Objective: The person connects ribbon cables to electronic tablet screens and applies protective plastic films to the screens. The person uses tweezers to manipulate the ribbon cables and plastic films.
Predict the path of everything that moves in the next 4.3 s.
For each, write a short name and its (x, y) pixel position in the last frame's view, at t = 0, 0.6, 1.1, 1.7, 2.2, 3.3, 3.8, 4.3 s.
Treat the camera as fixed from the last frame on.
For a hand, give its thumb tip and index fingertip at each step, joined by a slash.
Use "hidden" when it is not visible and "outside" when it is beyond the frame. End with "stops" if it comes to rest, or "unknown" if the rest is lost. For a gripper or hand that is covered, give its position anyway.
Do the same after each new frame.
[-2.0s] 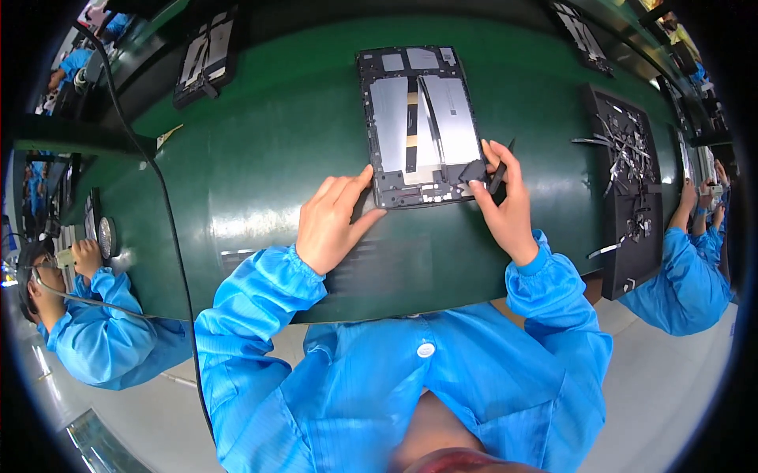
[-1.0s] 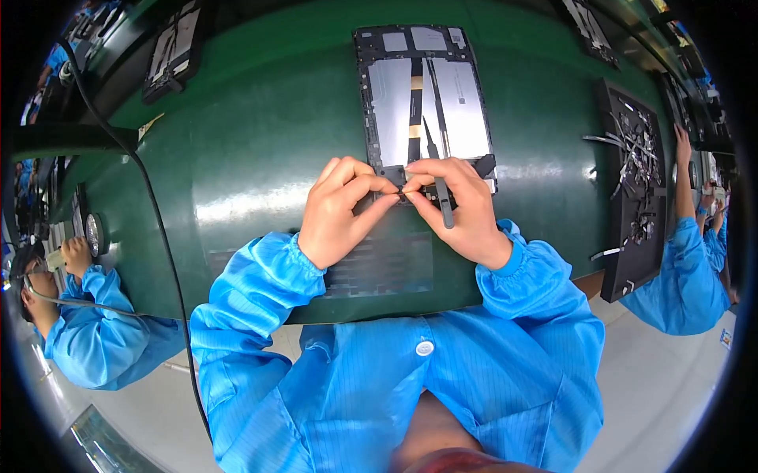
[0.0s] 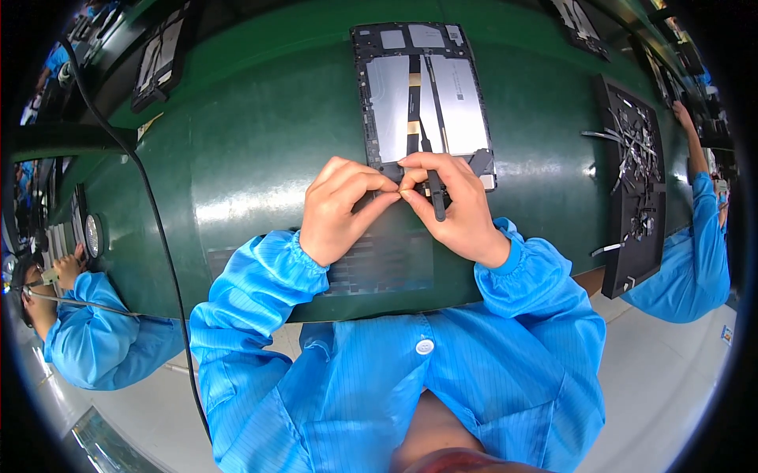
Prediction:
black tweezers: (432, 170) (433, 171) (430, 169) (429, 171) (426, 170) (476, 179) (464, 195) (450, 191)
left hand: (390, 197)/(387, 185) (388, 202)/(387, 191) (387, 203)/(386, 187) (361, 212)/(385, 191) (363, 212)/(395, 187) (367, 206)/(395, 185) stops
right hand: (410, 190)/(405, 162) (410, 196)/(404, 163) (407, 193)/(401, 160) (410, 191)/(402, 161) (412, 185)/(402, 156) (461, 180)/(445, 171) (444, 198)/(430, 179) (434, 197)/(419, 178)

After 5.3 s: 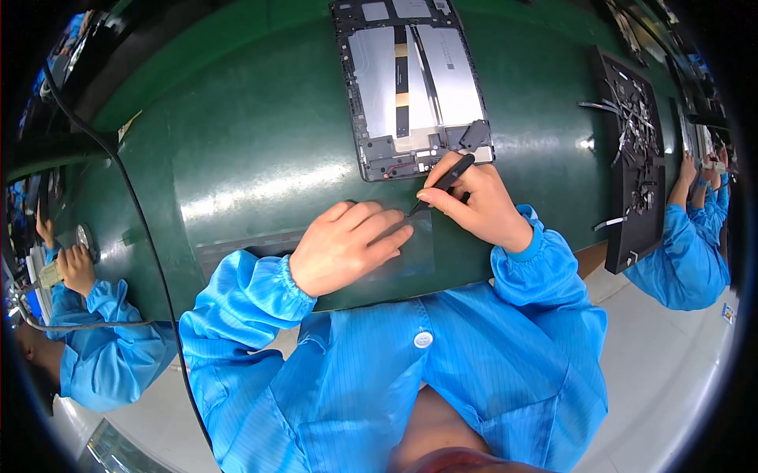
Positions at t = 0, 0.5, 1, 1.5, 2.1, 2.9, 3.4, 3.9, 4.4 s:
black tweezers: (442, 184) (445, 126) (414, 114) (414, 119) (413, 121) (451, 125) (449, 126) (447, 130) (472, 103)
left hand: (386, 253)/(407, 230) (372, 221)/(388, 204) (356, 196)/(368, 182) (357, 198)/(368, 185) (350, 209)/(378, 182) (348, 203)/(381, 182) (350, 202)/(386, 179) (355, 202)/(390, 179) (359, 201)/(375, 179)
right hand: (423, 196)/(431, 188) (434, 117)/(433, 119) (394, 114)/(400, 119) (392, 118)/(397, 125) (392, 117)/(398, 125) (432, 126)/(437, 127) (428, 126)/(435, 128) (426, 130)/(435, 133) (480, 88)/(472, 93)

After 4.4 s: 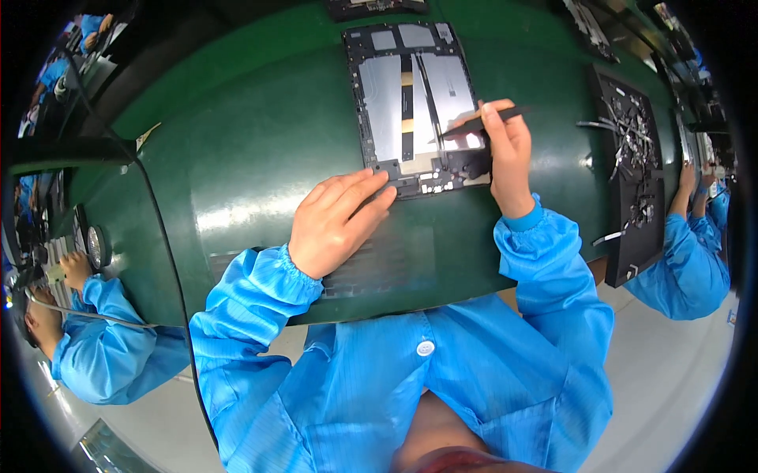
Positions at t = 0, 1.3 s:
tablet screen assembly: (415, 106) outside
black tweezers: (478, 123) (432, 14)
left hand: (372, 214)/(388, 192) (292, 38)/(284, 20)
right hand: (486, 109)/(478, 114) (414, 10)/outside

